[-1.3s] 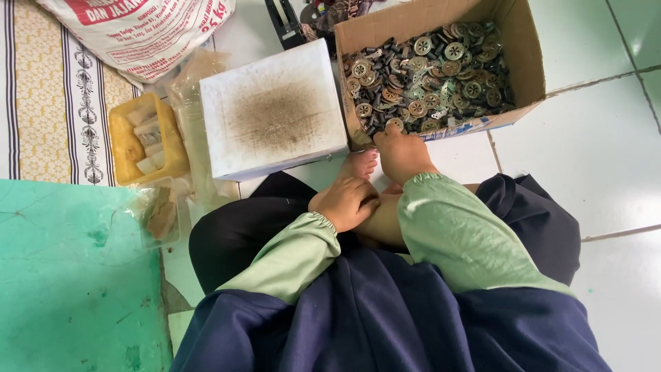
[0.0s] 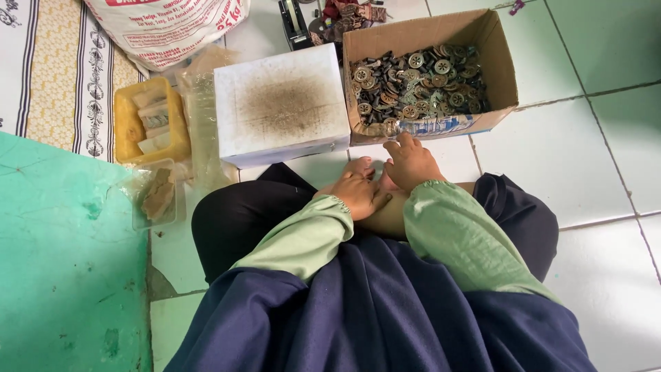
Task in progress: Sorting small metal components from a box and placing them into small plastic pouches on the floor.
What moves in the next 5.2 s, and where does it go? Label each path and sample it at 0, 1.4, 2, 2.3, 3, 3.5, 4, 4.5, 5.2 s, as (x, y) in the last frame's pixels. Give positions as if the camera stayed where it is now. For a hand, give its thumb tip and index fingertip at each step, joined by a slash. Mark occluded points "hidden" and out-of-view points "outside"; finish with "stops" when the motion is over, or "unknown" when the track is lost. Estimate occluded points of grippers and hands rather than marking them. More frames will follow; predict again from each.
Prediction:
left hand: (389, 192)/(379, 188) (392, 171)/(388, 157) (384, 161)/(389, 135) (383, 159)/(388, 139) (383, 156)/(387, 133) (312, 205)/(312, 188) (222, 188)/(215, 177) (210, 167)/(202, 158) (200, 164)/(199, 164)
right hand: (388, 164)/(389, 148) (386, 127)/(385, 124) (449, 113)/(455, 108) (433, 115)/(435, 113) (398, 120)/(398, 113) (364, 152)/(356, 146) (276, 193)/(267, 191) (267, 188)/(258, 189) (270, 189)/(260, 190)

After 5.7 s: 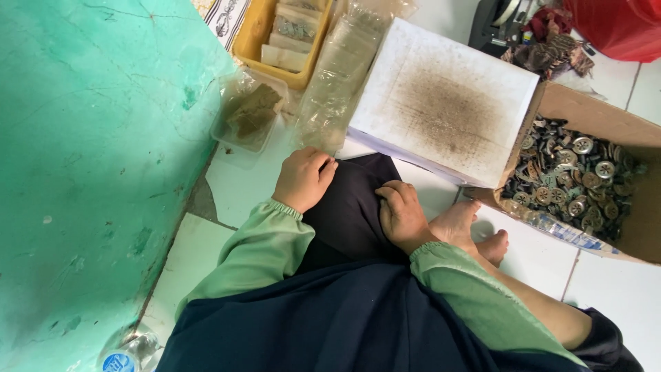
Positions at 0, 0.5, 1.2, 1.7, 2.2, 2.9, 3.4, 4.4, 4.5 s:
left hand: (334, 163)/(329, 165) (432, 186)/(431, 184) (417, 191)/(413, 190) (440, 208)/(437, 205) (505, 232)/(520, 216) (513, 217)/(515, 208) stops
right hand: (385, 199)/(378, 190) (387, 203)/(388, 192) (447, 197)/(450, 194) (478, 198)/(480, 192) (533, 192)/(541, 178) (537, 198)/(545, 187) (518, 192)/(513, 185) (547, 179)/(541, 170) (537, 177)/(529, 171)

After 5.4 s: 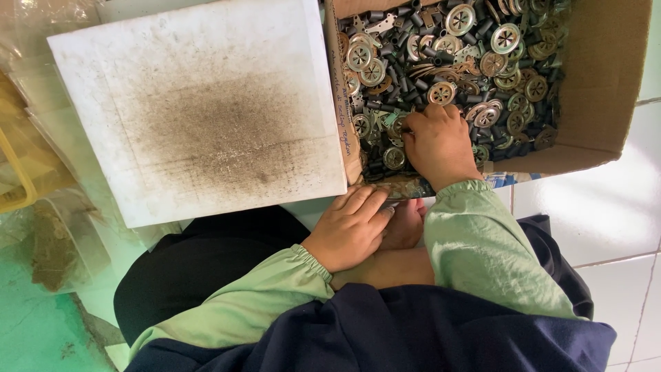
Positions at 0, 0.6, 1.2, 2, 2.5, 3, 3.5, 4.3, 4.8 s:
left hand: (387, 225)/(390, 210) (388, 227)/(388, 213) (387, 229)/(384, 218) (356, 222)/(359, 210) (354, 233)/(351, 220) (367, 212)/(368, 196) (368, 217)/(368, 203) (368, 185)/(367, 170) (371, 184)/(365, 168)
right hand: (410, 137)/(410, 128) (400, 124)/(397, 122) (387, 131)/(398, 121) (413, 147)/(415, 138) (405, 139)/(406, 123) (388, 125)/(389, 107) (408, 135)/(406, 118) (389, 134)/(376, 118) (433, 117)/(423, 104)

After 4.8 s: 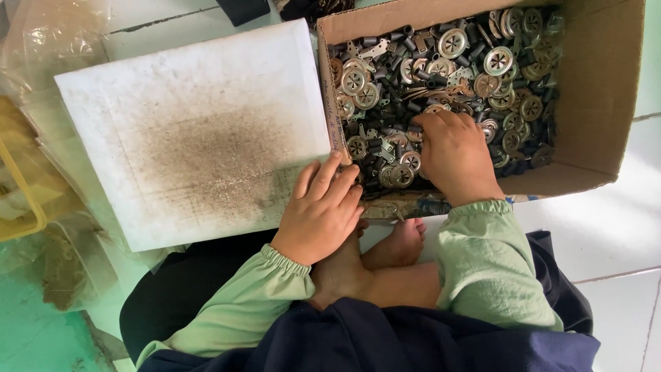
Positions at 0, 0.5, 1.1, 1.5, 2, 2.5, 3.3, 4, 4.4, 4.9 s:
black tapered cap piece: hidden hidden hidden (278, 170) (256, 156) (246, 150) stops
left hand: (364, 205)/(358, 188) (363, 207)/(357, 190) (362, 202)/(362, 186) (213, 180)/(209, 168) (247, 186)/(240, 170) (401, 232)/(406, 217) (401, 238)/(407, 214) (392, 236)/(410, 204) stops
right hand: (428, 134)/(418, 121) (394, 141)/(386, 128) (379, 146)/(373, 133) (279, 177)/(270, 175) (263, 179)/(254, 174) (461, 159)/(460, 143) (391, 165)/(380, 151) (463, 125)/(472, 106) (457, 128)/(465, 112) (486, 110)/(475, 101)

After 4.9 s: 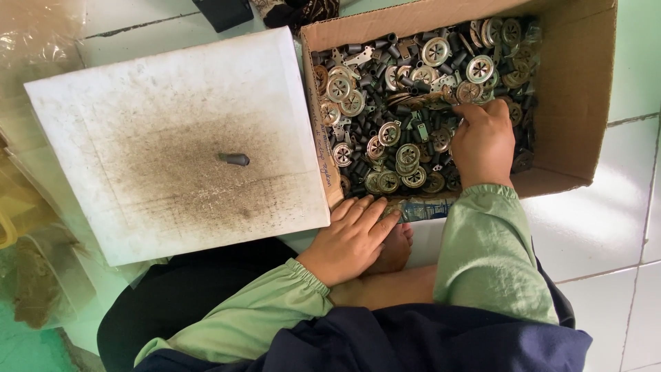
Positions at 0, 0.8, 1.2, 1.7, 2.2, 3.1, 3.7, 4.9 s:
small black cylindrical cap: hidden (434, 152) (267, 183) (250, 173) stops
left hand: (381, 246)/(399, 214) (376, 249)/(384, 233) (216, 245)/(204, 227) (218, 205)/(211, 188) (218, 200)/(214, 193) (340, 238)/(341, 229) (357, 235)/(360, 222) (358, 235)/(363, 217)
right hand: (470, 121)/(460, 112) (419, 144)/(425, 133) (274, 184)/(271, 174) (272, 186)/(263, 180) (252, 197)/(252, 193) (442, 187)/(441, 177) (397, 177)/(392, 163) (435, 148)/(426, 138)

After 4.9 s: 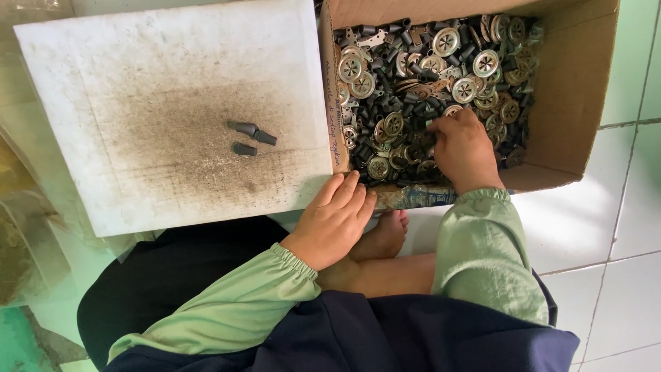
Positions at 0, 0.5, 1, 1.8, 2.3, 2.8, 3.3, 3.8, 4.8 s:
small black cylindrical cap: hidden hidden hidden hidden hidden (412, 151) (412, 144) (375, 140) (262, 160)
left hand: (371, 210)/(376, 192) (370, 208)/(373, 195) (370, 206)/(373, 194) (372, 208)/(376, 189) (374, 206)/(377, 188) (376, 209)/(381, 187) (376, 208)/(381, 188) (342, 204)/(340, 186) (335, 193)/(330, 182)
right hand: (443, 133)/(435, 123) (391, 143)/(378, 123) (438, 131)/(424, 124) (435, 133)/(428, 119) (437, 131)/(429, 124) (410, 150)/(413, 142) (421, 138)/(414, 136) (383, 145)/(371, 141) (342, 170)/(333, 165)

